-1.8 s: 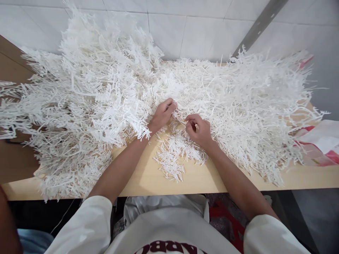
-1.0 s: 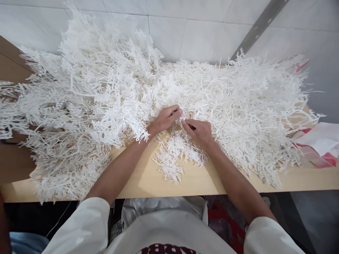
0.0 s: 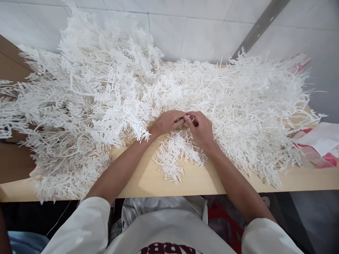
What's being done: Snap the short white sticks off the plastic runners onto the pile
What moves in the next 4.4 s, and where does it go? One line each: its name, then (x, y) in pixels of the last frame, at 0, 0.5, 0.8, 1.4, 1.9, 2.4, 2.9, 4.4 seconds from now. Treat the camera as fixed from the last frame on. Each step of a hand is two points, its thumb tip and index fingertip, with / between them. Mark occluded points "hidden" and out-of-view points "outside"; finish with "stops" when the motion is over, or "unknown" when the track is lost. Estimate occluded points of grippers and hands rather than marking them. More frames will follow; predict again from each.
left hand: (186, 118)/(184, 122) (183, 112)/(177, 119) (187, 115)/(184, 120) (187, 120)/(182, 125) (184, 111)/(181, 117) (184, 117)/(181, 122) (182, 108)/(180, 113) (185, 124)/(195, 115)
right hand: (186, 118)/(186, 115) (195, 118)/(194, 121) (186, 117)/(186, 111) (188, 119)/(190, 124) (185, 119)/(189, 118) (185, 121)/(186, 124) (186, 119)/(189, 121) (184, 122)/(186, 104)

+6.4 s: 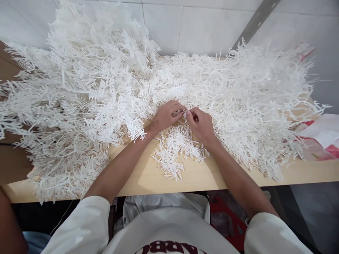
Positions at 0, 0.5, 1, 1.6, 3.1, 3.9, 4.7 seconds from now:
white branched plastic runner: (185, 113) (184, 114) (185, 115) (177, 109) (180, 114) stops
left hand: (185, 112)/(186, 112) (186, 113)/(184, 113) (185, 114)/(184, 114) (177, 103)/(175, 105) (185, 109)/(182, 110) (184, 115)/(183, 115) (182, 106)/(180, 106)
right hand: (187, 112)/(189, 118) (184, 114)/(191, 119) (186, 116)/(192, 124) (179, 129)/(188, 137) (183, 114)/(185, 115) (187, 119)/(190, 123) (183, 115)/(186, 112)

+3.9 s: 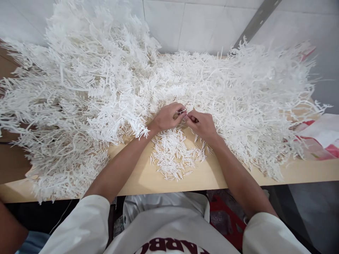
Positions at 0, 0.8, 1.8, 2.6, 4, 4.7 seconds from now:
left hand: (185, 114)/(184, 114) (183, 105)/(181, 105) (187, 111)/(184, 112) (187, 109)/(185, 112) (185, 103)/(183, 106) (187, 106)/(184, 107)
right hand: (188, 118)/(191, 122) (184, 114)/(187, 111) (184, 118)/(186, 117) (188, 117)/(189, 122) (196, 113)/(193, 114) (191, 114)/(190, 116)

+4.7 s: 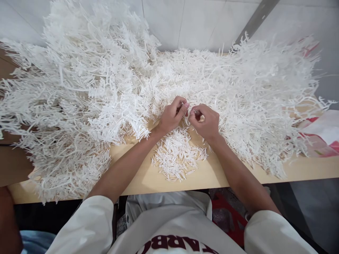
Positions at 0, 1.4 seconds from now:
white branched plastic runner: (189, 114) (182, 113)
left hand: (189, 104)/(186, 106) (180, 97)/(178, 101)
right hand: (192, 112)/(191, 114) (189, 127)/(186, 127)

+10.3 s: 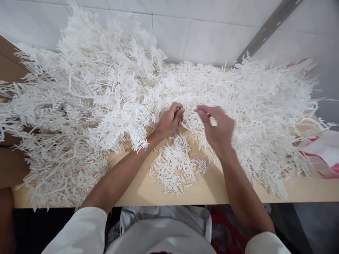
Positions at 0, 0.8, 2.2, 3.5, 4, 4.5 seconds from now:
white branched plastic runner: (186, 117) (188, 121) (195, 120) (188, 111) (180, 125) (175, 111)
left hand: (184, 109)/(182, 112) (189, 115)/(186, 117) (184, 112)/(182, 104) (165, 89)/(157, 93) (154, 76)/(147, 81) (145, 74)/(137, 71)
right hand: (193, 118)/(190, 112) (189, 123)/(190, 130) (216, 113)/(212, 109) (200, 118)/(200, 114) (195, 132)/(211, 112) (212, 120)/(199, 109)

